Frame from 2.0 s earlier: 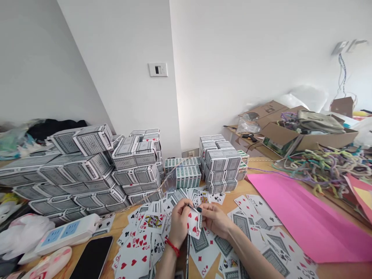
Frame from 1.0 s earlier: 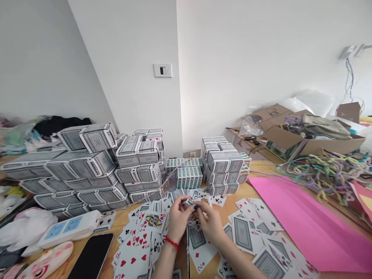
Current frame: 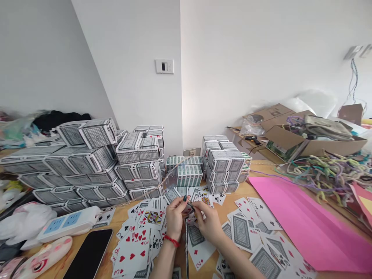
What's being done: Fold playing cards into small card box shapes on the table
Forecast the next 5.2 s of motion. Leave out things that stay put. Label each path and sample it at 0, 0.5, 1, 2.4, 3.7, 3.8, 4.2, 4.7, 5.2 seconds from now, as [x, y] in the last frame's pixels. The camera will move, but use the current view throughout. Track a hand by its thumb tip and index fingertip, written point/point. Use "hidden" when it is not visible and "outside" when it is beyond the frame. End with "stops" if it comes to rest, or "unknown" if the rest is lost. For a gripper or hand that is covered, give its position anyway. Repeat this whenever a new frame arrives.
folded playing card piece with red hearts and grey back: [190, 206] [193, 195] [195, 201] [195, 205] [197, 206] [197, 207] [198, 211] [194, 204] [194, 205]
left hand: [187, 200]/[190, 200] [191, 201]/[190, 197] [192, 203]/[192, 202] [189, 202]/[190, 207] [191, 203]/[194, 197] [190, 203]/[193, 198] [190, 206]/[194, 206] [187, 205]/[193, 207] [191, 206]/[194, 199]
right hand: [195, 209]/[190, 209] [202, 199]/[200, 200] [203, 199]/[200, 199] [203, 199]/[198, 200] [204, 201]/[201, 198] [204, 202]/[200, 198] [203, 203]/[201, 202] [201, 203]/[196, 201] [198, 204]/[197, 208]

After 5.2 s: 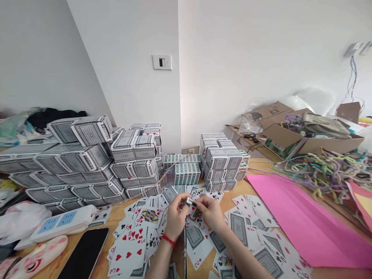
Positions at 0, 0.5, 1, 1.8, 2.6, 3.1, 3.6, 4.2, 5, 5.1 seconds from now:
left hand: [188, 205]/[191, 198] [191, 202]/[191, 203] [187, 198]/[189, 203] [188, 201]/[192, 197] [190, 203]/[193, 197] [188, 201]/[187, 198] [196, 212]/[197, 209] [191, 208]/[194, 192] stops
right hand: [195, 203]/[195, 206] [196, 207]/[196, 211] [194, 205]/[193, 210] [199, 199]/[194, 201] [200, 197]/[191, 205] [203, 195]/[196, 202] [202, 196]/[198, 202] [202, 196]/[203, 188] [196, 200]/[198, 190] [196, 201]/[198, 190]

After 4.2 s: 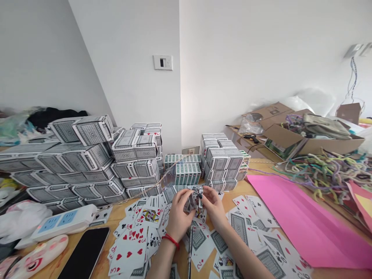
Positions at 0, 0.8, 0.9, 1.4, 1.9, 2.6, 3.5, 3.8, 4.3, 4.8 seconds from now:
folded playing card piece with red hearts and grey back: [194, 201] [193, 201] [193, 201] [197, 199] [197, 201] [199, 201] [203, 201] [200, 199] stops
left hand: [192, 208]/[194, 192] [191, 208]/[195, 192] [192, 208]/[195, 192] [194, 209]/[198, 193] [193, 211]/[198, 194] [194, 212]/[198, 194] [195, 212]/[199, 192] [191, 199]/[195, 199] [196, 207]/[195, 197] [197, 209]/[194, 193]
right hand: [203, 196]/[204, 188] [197, 200]/[199, 190] [196, 201]/[198, 190] [197, 202]/[196, 193] [196, 203]/[194, 195] [196, 205]/[196, 198] [198, 201]/[200, 195] [196, 206]/[200, 191] [196, 206]/[201, 185] [205, 199]/[203, 184]

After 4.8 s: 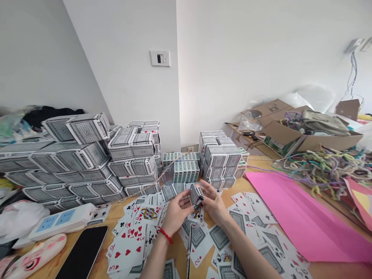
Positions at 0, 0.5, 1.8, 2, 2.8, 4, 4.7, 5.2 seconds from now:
folded playing card piece with red hearts and grey back: [196, 195] [196, 198] [194, 195] [191, 195] [190, 195] [196, 200] [193, 201] [194, 205]
left hand: [196, 207]/[192, 191] [194, 210]/[193, 192] [190, 207]/[190, 191] [188, 205]/[187, 189] [186, 204]/[186, 189] [192, 211]/[195, 194] [190, 199]/[191, 199] [189, 199]/[193, 210]
right hand: [203, 197]/[202, 182] [203, 200]/[199, 184] [201, 193]/[203, 206] [201, 195]/[199, 201] [198, 199]/[194, 193] [200, 199]/[196, 191] [195, 200]/[194, 202] [199, 195]/[196, 204]

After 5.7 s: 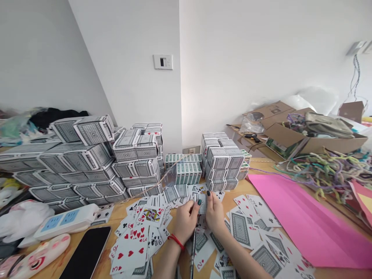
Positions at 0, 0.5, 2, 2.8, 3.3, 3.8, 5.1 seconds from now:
folded playing card piece with red hearts and grey back: [199, 203] [187, 192] [193, 192] hidden hidden hidden hidden
queen of spades playing card: hidden [196, 214] [191, 205] [188, 190] [187, 189] [188, 189] [195, 197]
black-suit face playing card: hidden hidden [196, 219] [197, 216] [196, 213] [197, 214] [201, 203]
left hand: [199, 204]/[195, 217] [183, 195]/[185, 195] [185, 199]/[186, 196] [183, 197]/[184, 198] [183, 196]/[183, 197] [183, 196]/[184, 197] [190, 199]/[188, 194]
right hand: [209, 194]/[206, 202] [206, 196]/[203, 192] [198, 218]/[201, 206] [196, 211]/[198, 197] [197, 224]/[199, 202] [198, 217]/[203, 205] [204, 196]/[201, 196]

